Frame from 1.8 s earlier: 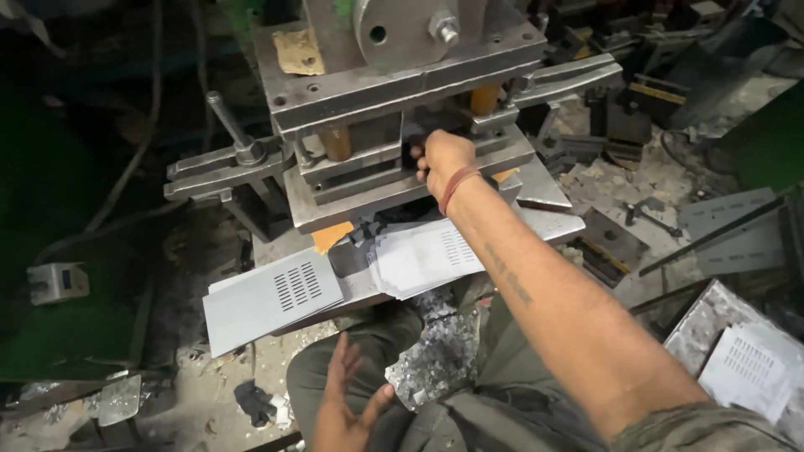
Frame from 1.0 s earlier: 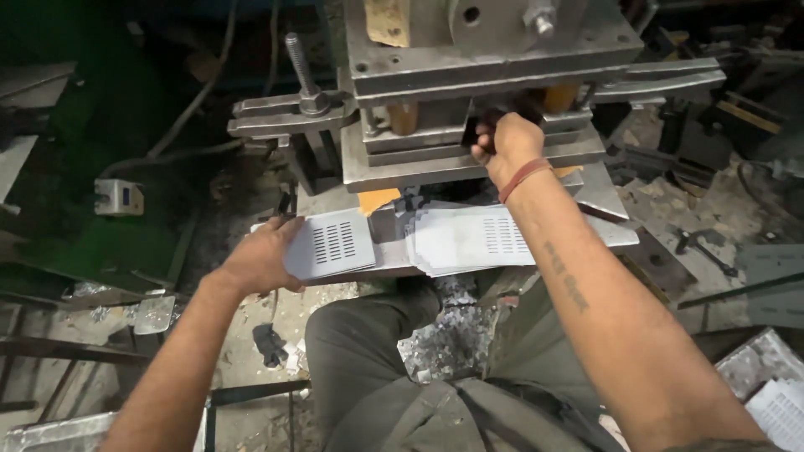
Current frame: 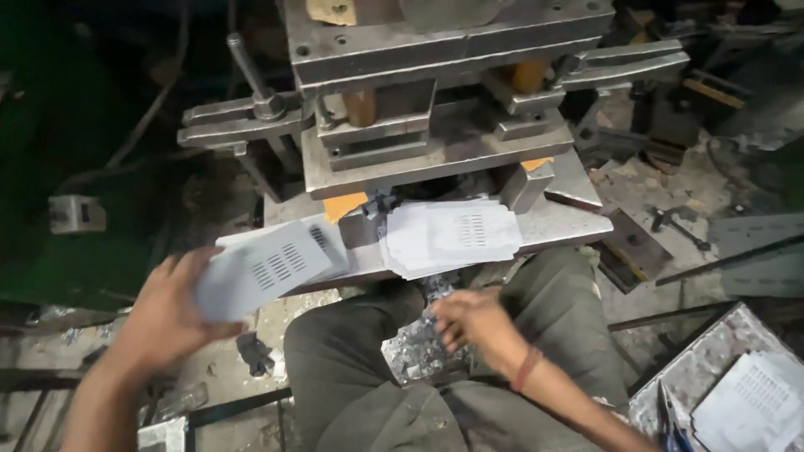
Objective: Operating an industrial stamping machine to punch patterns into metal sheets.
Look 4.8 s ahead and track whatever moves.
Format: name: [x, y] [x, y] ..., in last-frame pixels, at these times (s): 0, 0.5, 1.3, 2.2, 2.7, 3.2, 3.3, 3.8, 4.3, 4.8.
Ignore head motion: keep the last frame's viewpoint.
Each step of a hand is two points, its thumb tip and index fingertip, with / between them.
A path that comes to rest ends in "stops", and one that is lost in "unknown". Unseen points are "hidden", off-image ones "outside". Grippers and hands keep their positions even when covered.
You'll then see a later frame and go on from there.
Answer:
slotted grey metal sheet: [261, 271] [428, 223] [471, 109] [470, 98] [468, 99] [460, 213] [457, 222] [446, 230] stops
slotted grey metal sheet: [327, 249] [327, 249] [327, 249] [327, 249] [283, 249] [270, 254] [258, 253] [409, 244] [466, 103] [473, 97]
left hand: [235, 337]/[217, 250] [386, 322]/[323, 248] [383, 366]/[356, 308] [310, 303]/[304, 255] [273, 296]/[273, 225] [256, 305]/[239, 235] [241, 314]/[214, 240] [406, 316]/[348, 223] [362, 322]/[320, 261] [364, 352]/[329, 297]
right hand: [437, 306]/[431, 313] [466, 245]/[454, 244] [473, 126]/[472, 122] [463, 117]/[448, 113] [471, 106]/[448, 112] [489, 236]/[489, 247] [483, 249]/[474, 251] [436, 275]/[426, 269] [471, 125]/[460, 123] [476, 118]/[463, 109]

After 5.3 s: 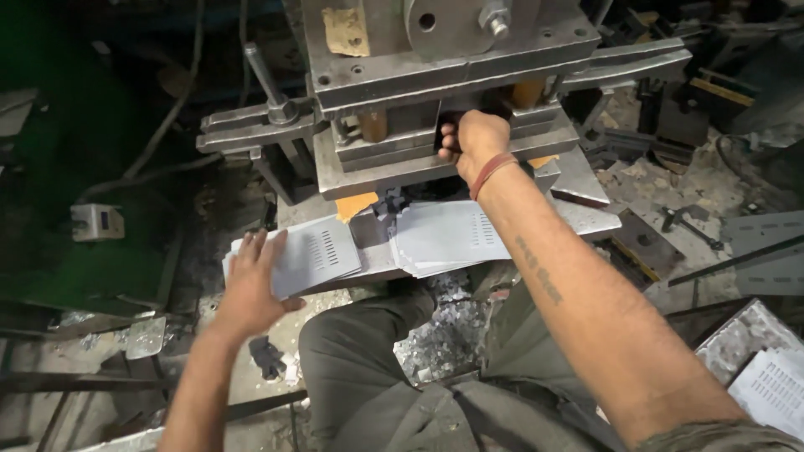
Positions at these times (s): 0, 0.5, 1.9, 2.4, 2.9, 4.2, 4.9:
slotted grey metal sheet: [472, 109] [449, 149] [459, 234] [459, 234] [459, 234] hidden hidden
slotted grey metal sheet: [295, 257] [284, 260] [479, 102] [476, 101] [480, 105] [456, 238] [456, 238]
slotted grey metal sheet: hidden [295, 264] [295, 264] [295, 264] [302, 255] [454, 189] [472, 108]
left hand: [304, 307]/[285, 234] [262, 317]/[248, 241] [377, 339]/[344, 277] [371, 344]/[351, 287] [292, 306]/[288, 235] [401, 306]/[344, 232] [402, 349]/[370, 286]
right hand: [472, 125]/[452, 125] [481, 157]/[471, 164] [480, 124]/[473, 116] [469, 123]/[455, 116] [470, 123]/[451, 124] [495, 208]/[480, 215] [475, 121]/[459, 117]

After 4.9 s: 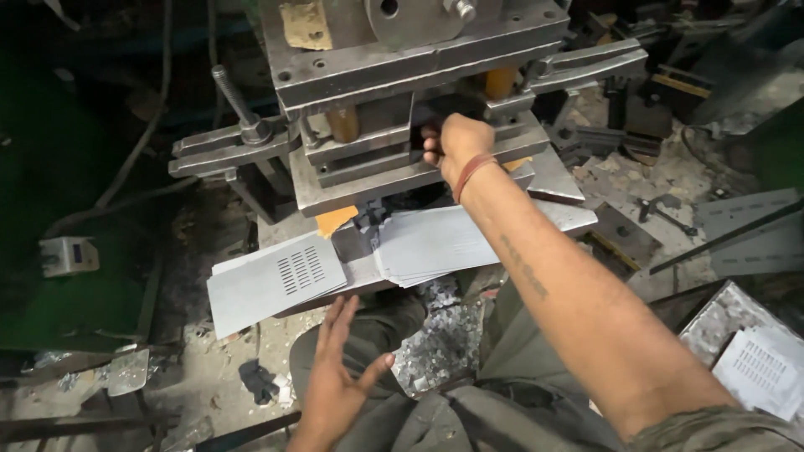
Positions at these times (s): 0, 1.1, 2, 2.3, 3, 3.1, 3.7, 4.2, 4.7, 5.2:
slotted grey metal sheet: [446, 116] [446, 114] [439, 242] [439, 242] [439, 242] [439, 242] [439, 242] [439, 242] hidden hidden
slotted grey metal sheet: [276, 285] [270, 276] [419, 256] [440, 155] [452, 111] [453, 109] [460, 114] [454, 182] [444, 239] [444, 239]
slotted grey metal sheet: hidden [276, 283] [276, 283] [276, 283] [276, 283] [276, 283] [290, 274] [261, 318] [420, 279] [437, 136]
left hand: [393, 360]/[356, 299] [260, 331]/[228, 258] [434, 340]/[363, 240] [392, 322]/[325, 253] [382, 346]/[339, 283] [352, 334]/[324, 274] [274, 327]/[257, 254] [278, 386]/[220, 320] [412, 347]/[376, 268] [393, 347]/[338, 280]
right hand: [450, 128]/[434, 125] [456, 121]/[439, 125] [454, 276]/[443, 279] [475, 157]/[465, 157] [450, 130]/[434, 127] [447, 128]/[433, 128] [452, 128]/[434, 131] [485, 220]/[469, 203] [433, 329]/[422, 321] [464, 136]/[456, 142]

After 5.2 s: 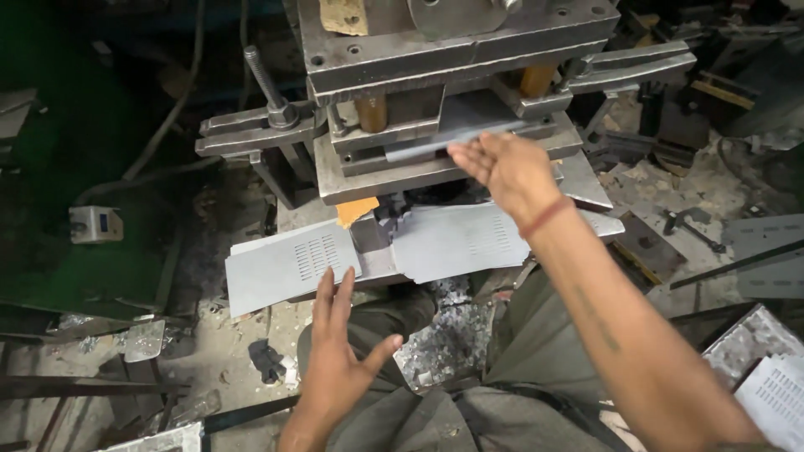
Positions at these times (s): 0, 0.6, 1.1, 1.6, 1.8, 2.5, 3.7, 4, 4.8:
slotted grey metal sheet: [462, 129] [480, 105] [486, 107] [482, 103] [460, 157] [491, 237] [491, 237] [491, 237] hidden
slotted grey metal sheet: [291, 267] [291, 267] [291, 267] [303, 259] [289, 265] [436, 250] [482, 103] [479, 105] [467, 228]
slotted grey metal sheet: hidden hidden hidden hidden [286, 272] [286, 272] [286, 272] [299, 262] [308, 296]
left hand: [401, 340]/[350, 269] [394, 350]/[358, 284] [281, 318]/[272, 242] [275, 318]/[260, 231] [273, 322]/[243, 240] [437, 331]/[367, 235] [356, 328]/[334, 270] [293, 312]/[280, 239] [319, 360]/[269, 285]
right hand: [488, 132]/[479, 137] [475, 128]/[464, 121] [472, 127]/[459, 125] [482, 115]/[465, 117] [482, 185]/[483, 190] [457, 276]/[449, 271] [473, 121]/[461, 118] [480, 116]/[458, 121] [497, 256]/[486, 255]

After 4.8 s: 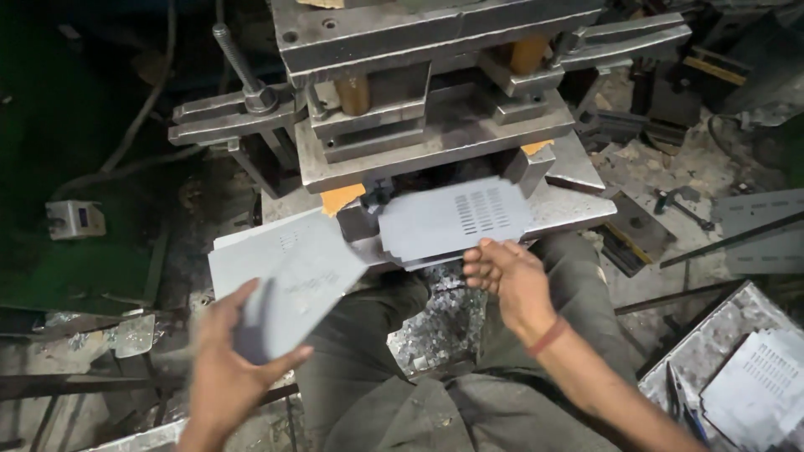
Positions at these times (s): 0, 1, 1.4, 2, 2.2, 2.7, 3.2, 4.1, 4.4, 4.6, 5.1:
slotted grey metal sheet: [295, 291] [466, 93] [470, 86] [468, 86] [468, 86] [453, 176] [448, 230] stops
slotted grey metal sheet: [245, 255] [245, 255] [245, 255] [245, 255] [299, 255] [259, 287] [400, 282] [466, 89] [469, 86] [475, 85] [464, 83]
left hand: [308, 356]/[254, 281] [381, 329]/[331, 267] [386, 343]/[346, 284] [283, 301]/[270, 222] [272, 303]/[269, 225] [271, 365]/[216, 288] [410, 343]/[375, 258] [381, 353]/[339, 291] [381, 360]/[348, 299] [385, 362]/[353, 302] [288, 298]/[274, 245]
right hand: [487, 244]/[476, 244] [467, 114]/[462, 112] [466, 104]/[451, 101] [462, 109]/[444, 107] [468, 103]/[448, 108] [490, 210]/[475, 197] [432, 310]/[421, 300] [461, 107]/[457, 107] [473, 106]/[460, 100] [476, 108]/[464, 102] [461, 110]/[447, 104]

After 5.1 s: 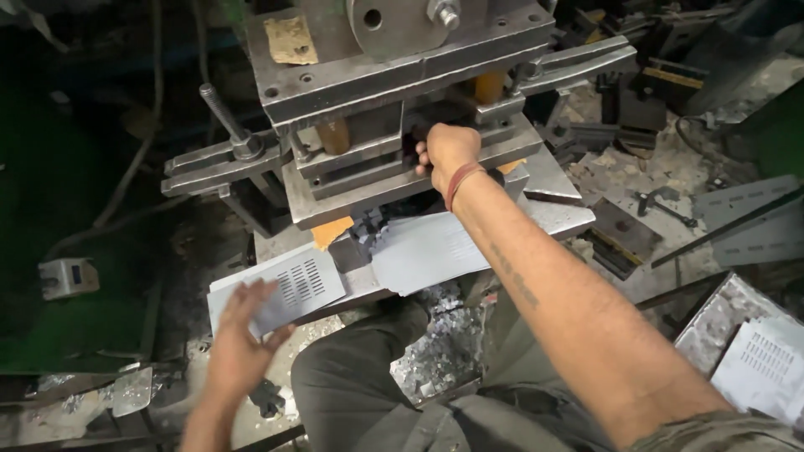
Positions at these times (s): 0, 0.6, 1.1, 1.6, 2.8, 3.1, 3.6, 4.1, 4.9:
slotted grey metal sheet: [438, 119] [440, 121] [443, 249] hidden [431, 252] [431, 252] [431, 252] hidden hidden
slotted grey metal sheet: [279, 290] [284, 288] [246, 312] [416, 239] [443, 120] [441, 125] [422, 167] [444, 249] [444, 249]
slotted grey metal sheet: hidden hidden [273, 303] [273, 303] [273, 303] [286, 288] [255, 318] [387, 300] [445, 121]
left hand: [289, 333]/[273, 282] [269, 343]/[258, 271] [256, 382]/[201, 310] [394, 335]/[310, 268] [315, 350]/[294, 302] [267, 346]/[261, 269] [256, 385]/[211, 315] [388, 371]/[349, 301] [387, 362]/[344, 308]
right hand: [440, 140]/[426, 136] [447, 131]/[429, 135] [482, 266]/[472, 275] [461, 250]/[446, 242] [441, 142]/[429, 139] [444, 134]/[429, 139] [454, 180]/[443, 181] [447, 317]/[443, 319] [447, 143]/[439, 131]

